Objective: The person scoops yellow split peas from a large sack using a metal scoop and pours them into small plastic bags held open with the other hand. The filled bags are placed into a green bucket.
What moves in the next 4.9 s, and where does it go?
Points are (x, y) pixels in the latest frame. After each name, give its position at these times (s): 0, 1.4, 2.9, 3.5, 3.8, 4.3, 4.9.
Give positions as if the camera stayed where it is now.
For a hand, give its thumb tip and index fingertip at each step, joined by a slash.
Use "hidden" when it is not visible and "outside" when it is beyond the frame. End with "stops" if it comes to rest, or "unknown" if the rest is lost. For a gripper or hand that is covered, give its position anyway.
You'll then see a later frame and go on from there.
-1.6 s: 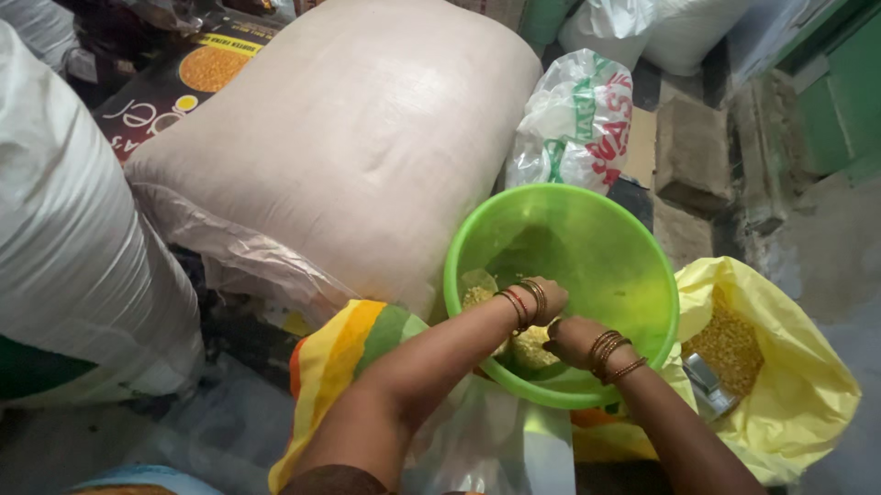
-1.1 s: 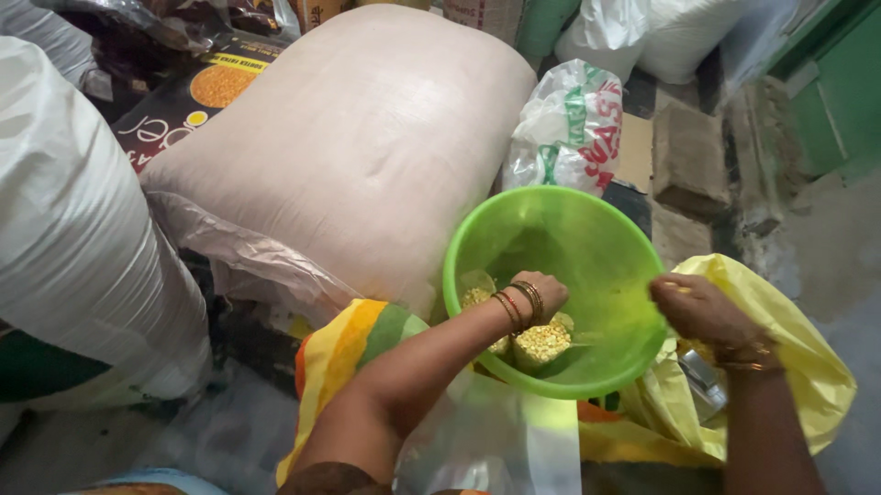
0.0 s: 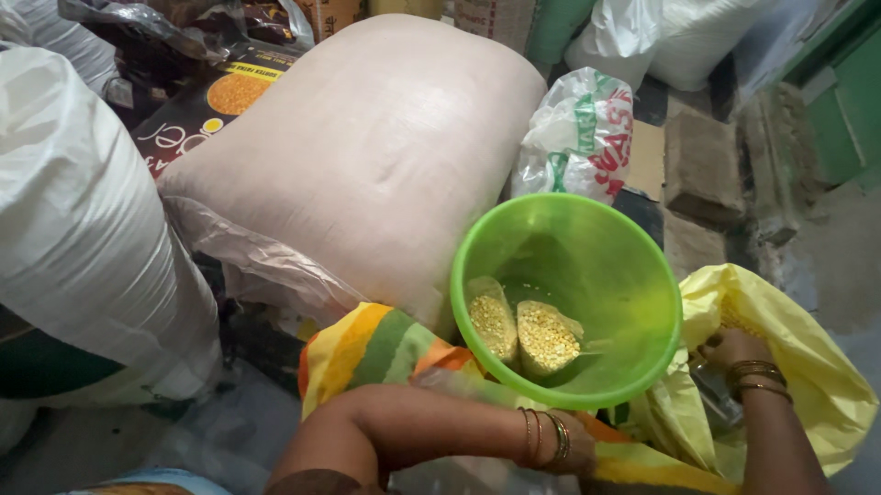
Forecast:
stack of empty clear plastic bags: (475, 433) (523, 487) (531, 473) (739, 385) (736, 397) (676, 386) (606, 410)
small clear plastic bag: hidden hidden (405, 370) (407, 405) (482, 463) (489, 475) (485, 481)
left hand: (579, 467)/(594, 468) (477, 423)/(478, 421) (340, 342)/(344, 342) (374, 349)/(370, 367) (480, 407)/(482, 355) (505, 423)/(508, 360) (504, 425)/(504, 363)
right hand: (698, 349)/(705, 343) (590, 480)/(606, 419) (588, 463)/(584, 456) (792, 421)/(800, 409) (787, 436)/(793, 419) (689, 396)/(702, 380) (637, 379)/(643, 368)

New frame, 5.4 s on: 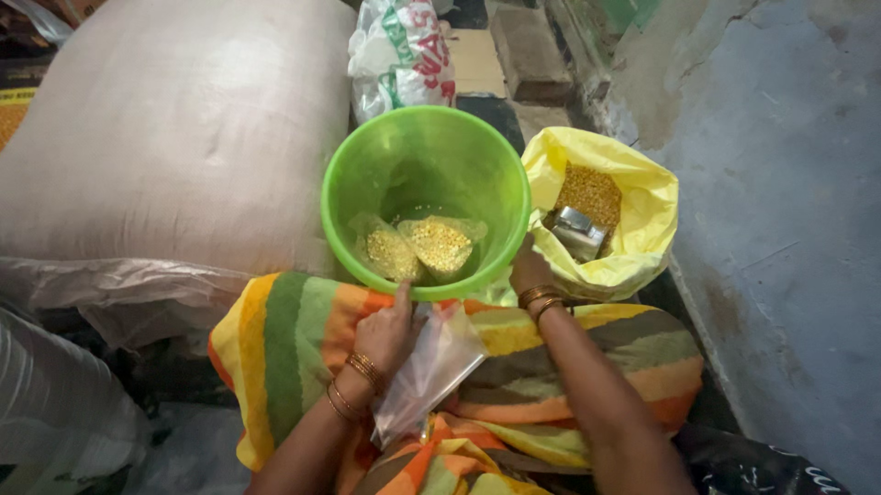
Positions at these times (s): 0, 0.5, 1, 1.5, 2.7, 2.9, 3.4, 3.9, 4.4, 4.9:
green plastic bucket: (427, 202) (427, 202) (427, 193) (426, 186) (428, 185) (429, 183) (429, 180) (434, 184) stops
stack of empty clear plastic bags: (501, 286) (495, 288) (492, 289) (492, 275) (507, 264) (511, 264) (514, 271) (490, 271) (477, 268) (477, 278)
small clear plastic bag: (429, 368) (428, 360) (429, 351) (424, 319) (425, 314) (429, 312) (429, 309) (439, 311) (435, 317) (423, 328)
left hand: (425, 315)/(404, 277) (424, 310)/(405, 270) (434, 282)/(420, 278) (431, 241)/(419, 240) (434, 232)/(421, 228) (435, 231)/(422, 226) (437, 235)/(422, 227) (442, 243)/(428, 233) (435, 244)/(420, 238) (422, 255)/(408, 252)
right hand: (515, 262)/(527, 233) (499, 253)/(506, 242) (493, 265)/(509, 244) (506, 263)/(508, 273) (508, 277)/(507, 276) (515, 282)/(518, 277) (527, 277)/(537, 267) (494, 274)/(504, 273) (475, 280)/(479, 285) (484, 247)/(467, 258)

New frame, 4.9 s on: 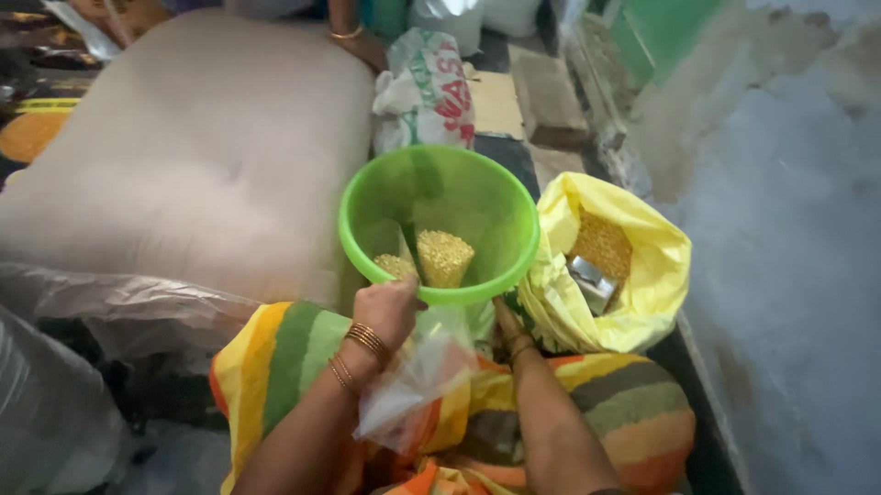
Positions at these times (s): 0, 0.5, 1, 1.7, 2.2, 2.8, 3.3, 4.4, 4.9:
metal scoop cup: (591, 283) (591, 283) (591, 283) (591, 283) (591, 283) (611, 263) (628, 270) (641, 263) (595, 218)
small clear plastic bag: (416, 378) (419, 378) (420, 376) (432, 165) (472, 256) (497, 232) (495, 222) (463, 219) (467, 242)
left hand: (421, 300)/(408, 296) (425, 307)/(414, 288) (436, 321)/(433, 324) (421, 194)/(415, 167) (417, 197)/(406, 211) (426, 241)/(440, 210) (439, 226)/(440, 220) (425, 240)/(447, 211) (440, 257)/(458, 235)
right hand: (488, 292)/(470, 301) (489, 291)/(490, 300) (504, 288)/(511, 285) (642, 264)/(639, 258) (585, 278)/(587, 279) (576, 269)/(583, 268) (586, 299)/(589, 302) (690, 246)/(687, 254) (656, 211)/(653, 215)

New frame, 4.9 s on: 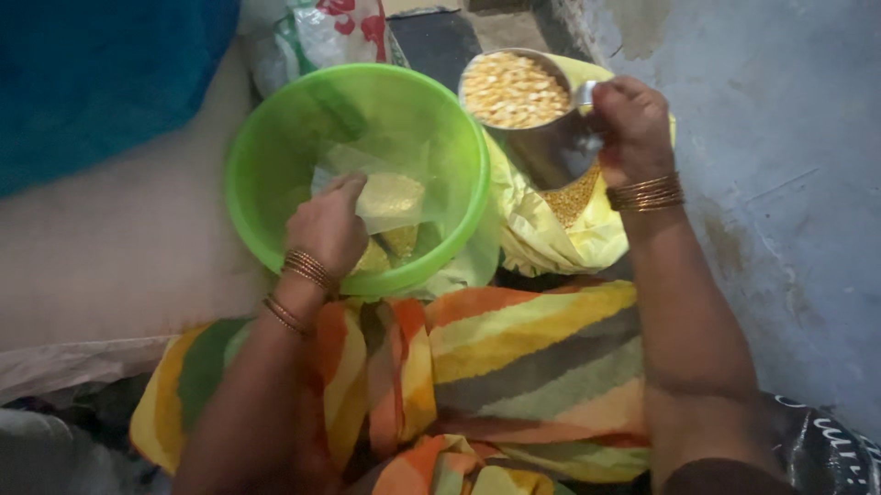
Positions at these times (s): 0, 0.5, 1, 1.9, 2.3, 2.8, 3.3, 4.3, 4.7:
metal scoop cup: (530, 117) (408, 170) (429, 136) (602, 164) (590, 169) (575, 174) (582, 125) (426, 162) (433, 156)
small clear plastic bag: (374, 186) (353, 197) (373, 211) (381, 205) (389, 206) (390, 225) stops
left hand: (344, 214)/(362, 179) (359, 208)/(360, 181) (365, 206)/(356, 164) (353, 208)/(356, 169) (358, 210)/(364, 174) (358, 220)/(391, 214) (370, 213)/(379, 190) (371, 216)/(377, 183) (378, 214)/(380, 181)
right hand: (604, 93)/(600, 99) (420, 174)/(444, 149) (400, 208)/(408, 193) (555, 172)/(559, 174) (529, 208)/(535, 201) (607, 149)/(613, 165) (628, 119)/(633, 119) (453, 163)/(472, 141) (415, 203)/(414, 198)

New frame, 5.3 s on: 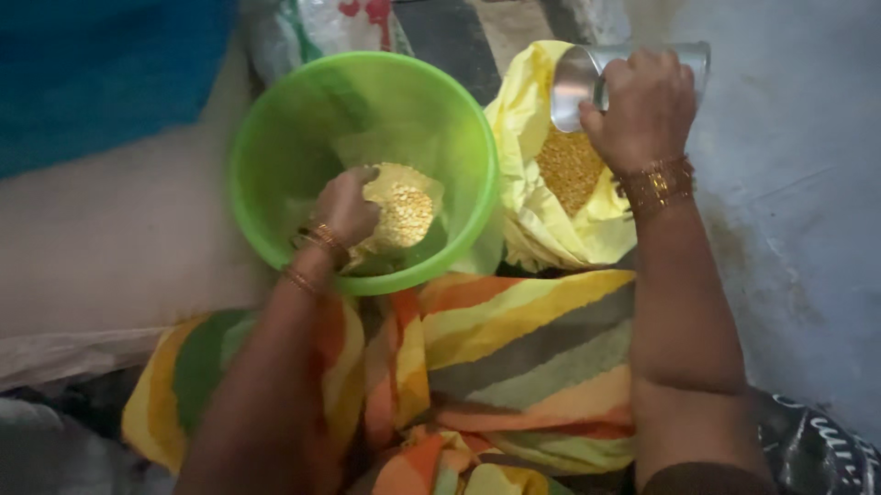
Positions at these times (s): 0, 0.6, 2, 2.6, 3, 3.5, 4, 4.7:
metal scoop cup: (619, 85) (578, 175) stops
small clear plastic bag: (399, 209) (397, 205) (366, 125) (398, 136) (398, 143) (390, 150) (389, 141) (402, 155)
left hand: (368, 206)/(373, 172) (370, 196)/(370, 175) (279, 81)/(294, 117) (351, 138)/(343, 127) (386, 180)/(350, 119) (393, 228)/(401, 197) (390, 233)/(393, 187) (379, 222)/(380, 211)
right hand: (584, 107)/(608, 92) (440, 218)/(429, 194) (416, 54)/(425, 55) (456, 98)/(448, 104) (455, 102)/(448, 107) (399, 118)/(394, 118) (383, 176)/(382, 140) (390, 81)/(396, 108)

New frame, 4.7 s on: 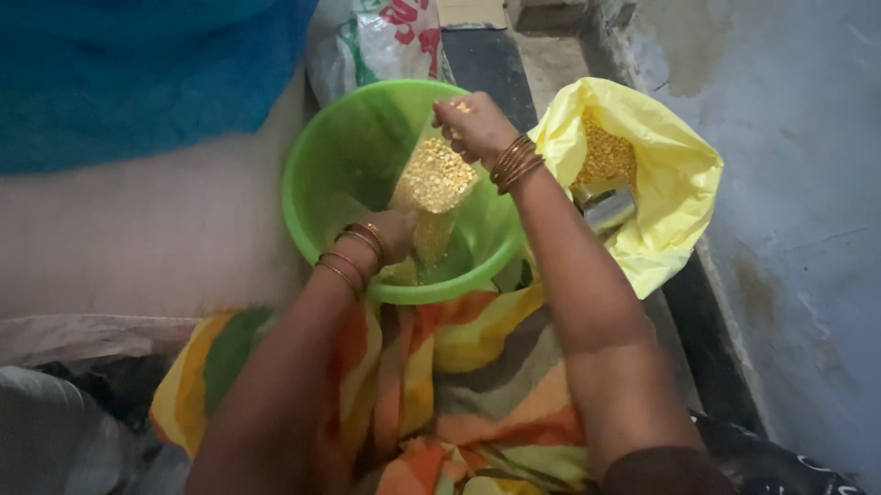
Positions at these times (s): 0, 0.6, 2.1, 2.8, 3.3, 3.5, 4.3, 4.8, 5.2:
stack of empty clear plastic bags: hidden hidden hidden hidden (521, 311) (525, 311) (482, 333) (389, 458) (397, 436)
left hand: (409, 234)/(411, 223) (430, 234)/(433, 208) (521, 213)/(511, 202) (510, 277)/(514, 249) (505, 385)/(515, 375) (498, 394)/(508, 377) (446, 388)/(441, 379) (335, 285)/(338, 274) (436, 354)/(428, 344)
right hand: (435, 104)/(438, 128) (631, 122)/(626, 138) (582, 233)/(587, 210) (577, 236)/(576, 213) (551, 284)/(520, 261) (548, 286)/(542, 278) (543, 287)/(530, 280) outside outside

